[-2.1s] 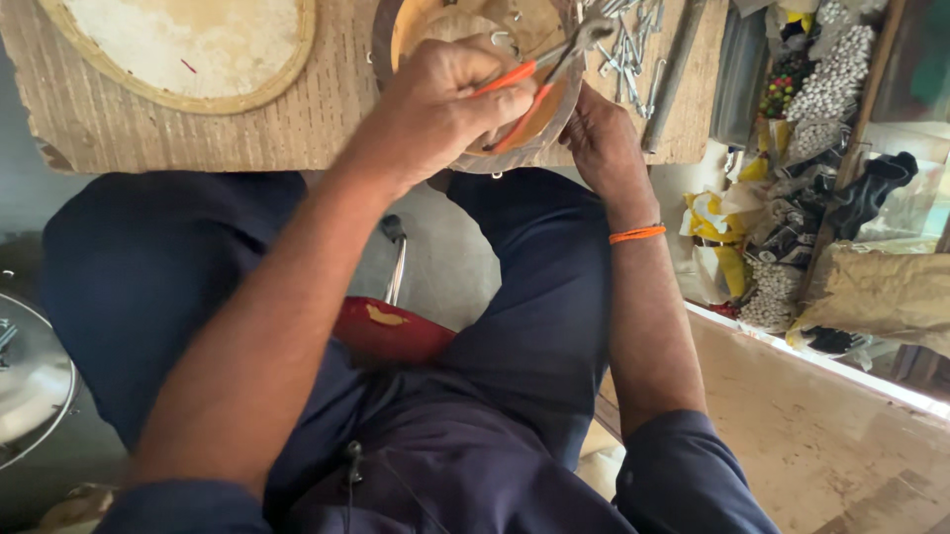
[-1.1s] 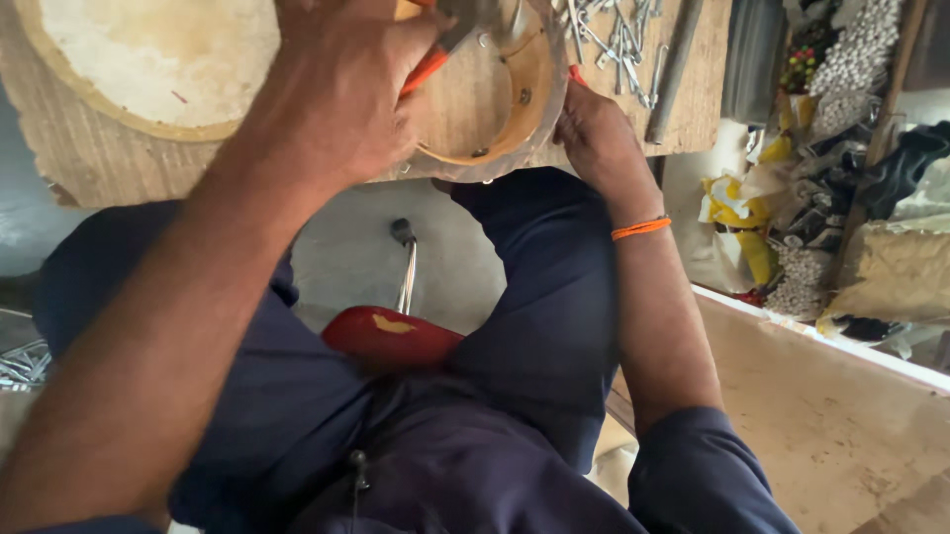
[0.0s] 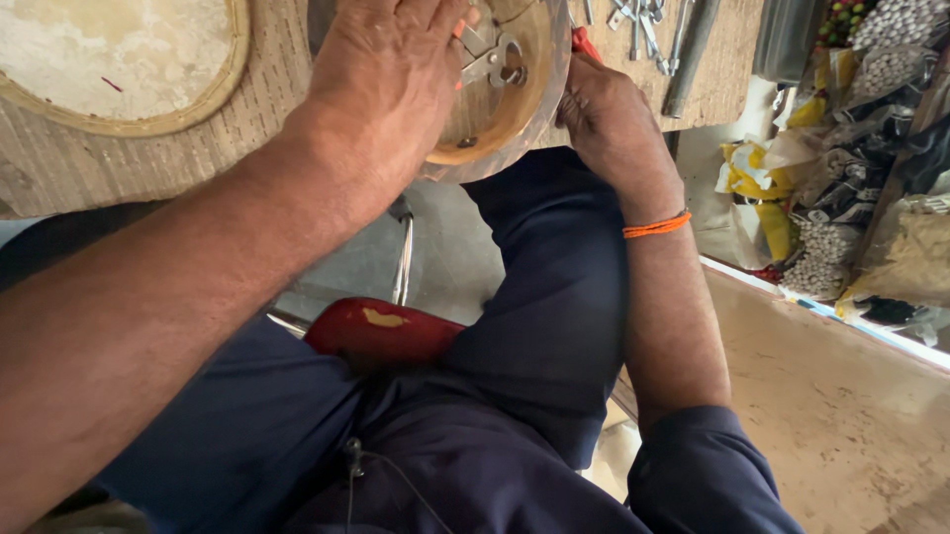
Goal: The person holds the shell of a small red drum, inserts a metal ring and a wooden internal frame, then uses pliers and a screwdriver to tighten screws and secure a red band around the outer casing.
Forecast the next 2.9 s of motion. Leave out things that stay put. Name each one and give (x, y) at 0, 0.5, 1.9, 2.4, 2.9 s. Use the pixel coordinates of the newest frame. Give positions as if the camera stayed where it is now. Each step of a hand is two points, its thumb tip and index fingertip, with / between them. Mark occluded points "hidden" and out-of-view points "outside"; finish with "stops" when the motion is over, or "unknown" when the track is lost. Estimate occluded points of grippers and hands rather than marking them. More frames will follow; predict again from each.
small red wooden drum shell: (468, 86) (466, 80) (445, 82) (452, 86) (467, 66)
orange-handled pliers: (475, 47) (486, 84) hidden hidden (495, 41)
left hand: (344, 84)/(396, 17) (422, 119)/(401, 82) unknown
right hand: (551, 89)/(548, 80) (545, 91)/(546, 83) (544, 12)/(538, 42) (530, 26)/(543, 33) (461, 132)/(445, 115)

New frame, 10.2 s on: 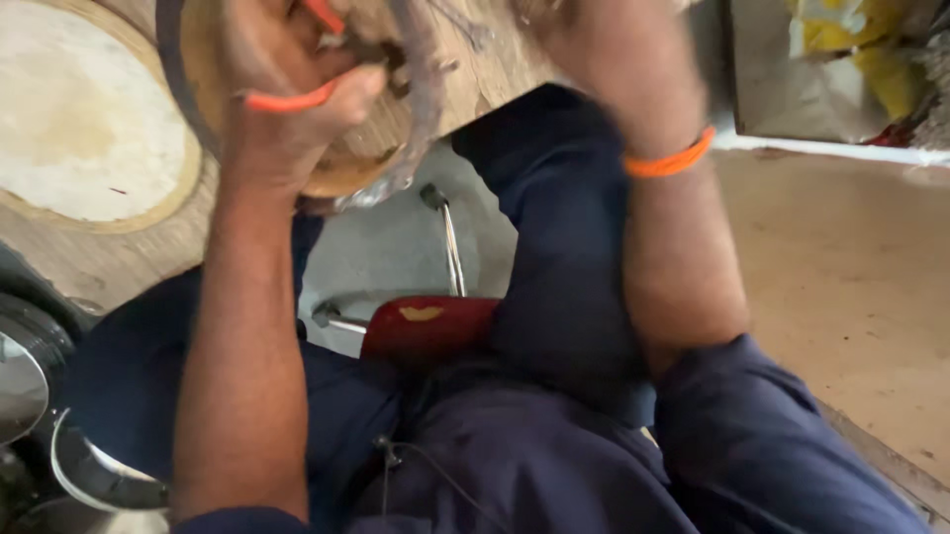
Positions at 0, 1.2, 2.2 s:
small red wooden drum shell: (304, 82) (236, 125) (141, 156)
orange-handled pliers: (327, 62) (200, 96) outside
red-handled screwdriver: hidden outside (373, 36)
left hand: (385, 86)/outside (272, 95)/(186, 22) (25, 117)/(32, 65)

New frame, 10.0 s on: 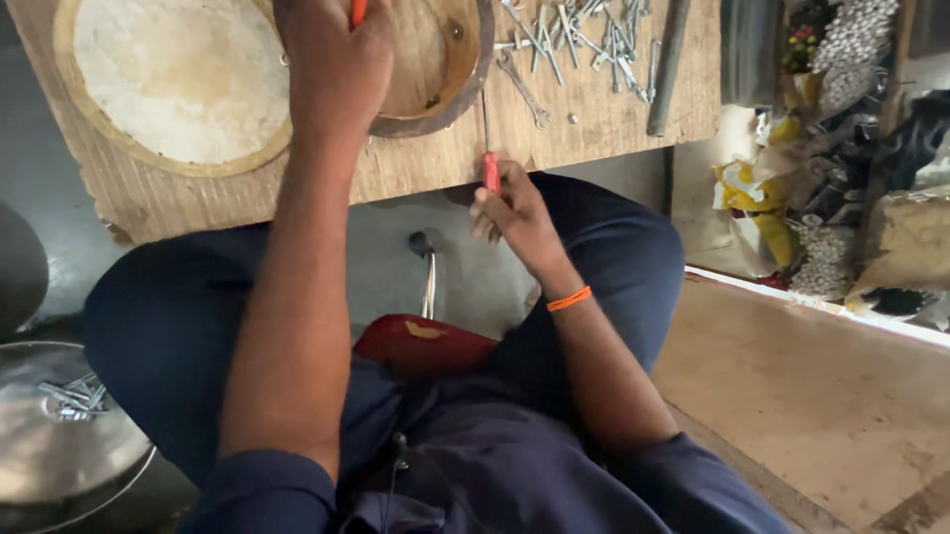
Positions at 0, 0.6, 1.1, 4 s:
small red wooden drum shell: (393, 37) (380, 54) (380, 54) (422, 60)
orange-handled pliers: (358, 12) (460, 85) (412, 47) (461, 38)
red-handled screwdriver: (488, 151) (472, 159) (496, 125) (496, 125)
left hand: (390, 17)/(381, 31) (445, 104)/(446, 73) (438, 56)/(412, 67) (476, 42)/(470, 35)
right hand: (480, 195)/(480, 172) (463, 198)/(461, 186) (509, 106)/(514, 81) (568, 60)/(566, 59)

